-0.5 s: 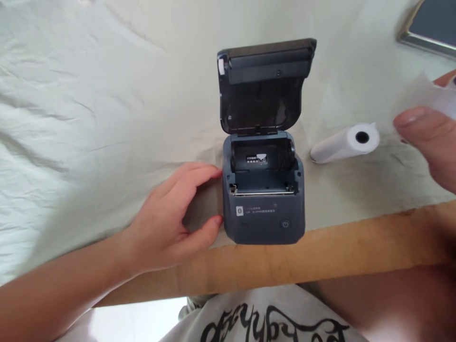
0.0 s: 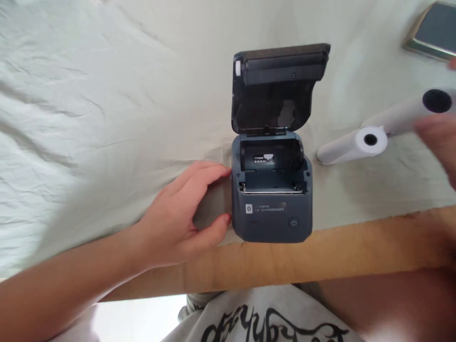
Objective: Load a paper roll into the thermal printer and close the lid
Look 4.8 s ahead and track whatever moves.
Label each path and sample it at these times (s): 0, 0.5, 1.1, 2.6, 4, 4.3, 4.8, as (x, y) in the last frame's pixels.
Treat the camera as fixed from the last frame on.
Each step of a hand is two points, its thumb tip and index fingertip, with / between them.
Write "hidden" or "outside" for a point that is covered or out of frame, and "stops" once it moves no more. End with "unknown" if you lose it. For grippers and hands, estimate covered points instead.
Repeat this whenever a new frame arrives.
white paper roll with narrow core: (353, 144) (347, 151) (300, 149) (272, 211) (267, 210) stops
left hand: (220, 210)/(240, 176) (221, 210)/(238, 176) (222, 209)/(240, 179) (216, 216)/(253, 213) (221, 217)/(243, 161) (221, 216)/(241, 160) (222, 216)/(246, 164)

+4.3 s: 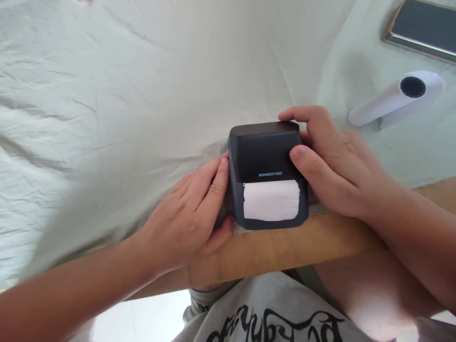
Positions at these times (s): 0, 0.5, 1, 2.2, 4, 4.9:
left hand: (221, 210)/(238, 152) (222, 210)/(242, 156) (209, 191)/(236, 159) (218, 198)/(235, 159) stops
right hand: (287, 148)/(269, 130) (282, 178)/(256, 119) (276, 179)/(262, 116) (292, 133)/(294, 102) unknown

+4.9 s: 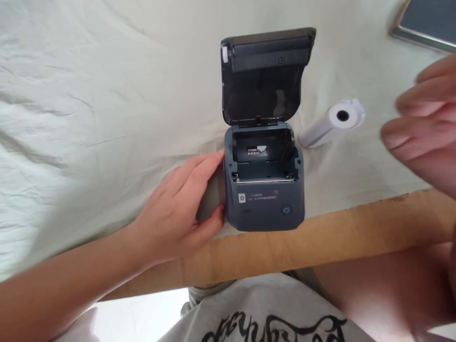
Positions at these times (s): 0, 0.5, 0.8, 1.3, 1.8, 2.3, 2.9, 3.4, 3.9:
thin white paper roll with wide core: hidden hidden hidden (271, 151) (270, 145) (259, 158) (262, 168) (268, 176) (271, 200)
left hand: (213, 198)/(227, 154) (214, 200)/(232, 157) (216, 204)/(232, 160) (216, 202)/(233, 156) (215, 201)/(233, 155) (215, 201)/(233, 158) (214, 204)/(251, 187) (213, 209)/(249, 202) (213, 207)/(244, 200)

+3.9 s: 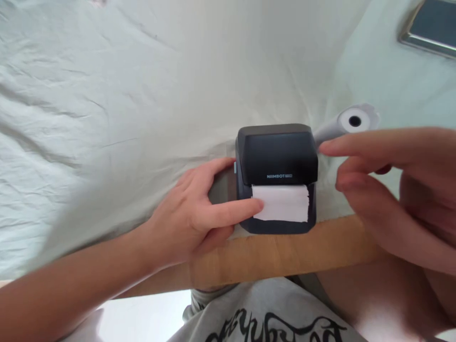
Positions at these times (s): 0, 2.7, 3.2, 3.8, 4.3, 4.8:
left hand: (222, 208)/(255, 202) (220, 203)/(252, 177) (220, 202)/(252, 178) (226, 206)/(245, 151) (228, 202)/(251, 165) (216, 193)/(234, 162)

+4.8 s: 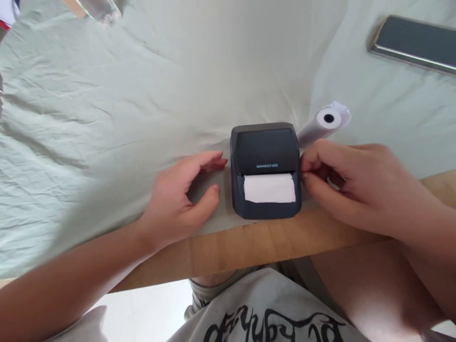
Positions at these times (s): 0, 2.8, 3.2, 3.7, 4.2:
white paper roll with narrow core: (321, 124) (321, 124) (319, 127) (333, 124) (261, 150)
left hand: (213, 187)/(229, 159) (217, 188)/(191, 214) stops

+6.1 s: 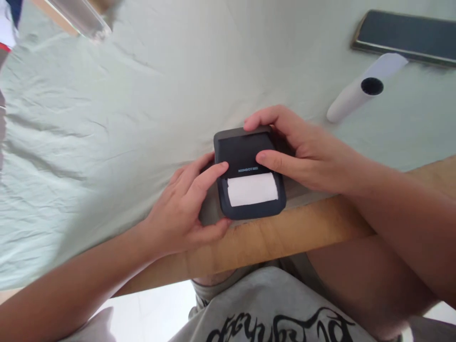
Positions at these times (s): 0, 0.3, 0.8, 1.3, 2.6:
left hand: (222, 211)/(227, 163) (222, 210)/(219, 159) (222, 214)/(223, 158) stops
right hand: (251, 158)/(233, 135) (264, 150)/(240, 130) (279, 159)/(261, 129) (277, 158)/(256, 127) (278, 122)/(277, 102)

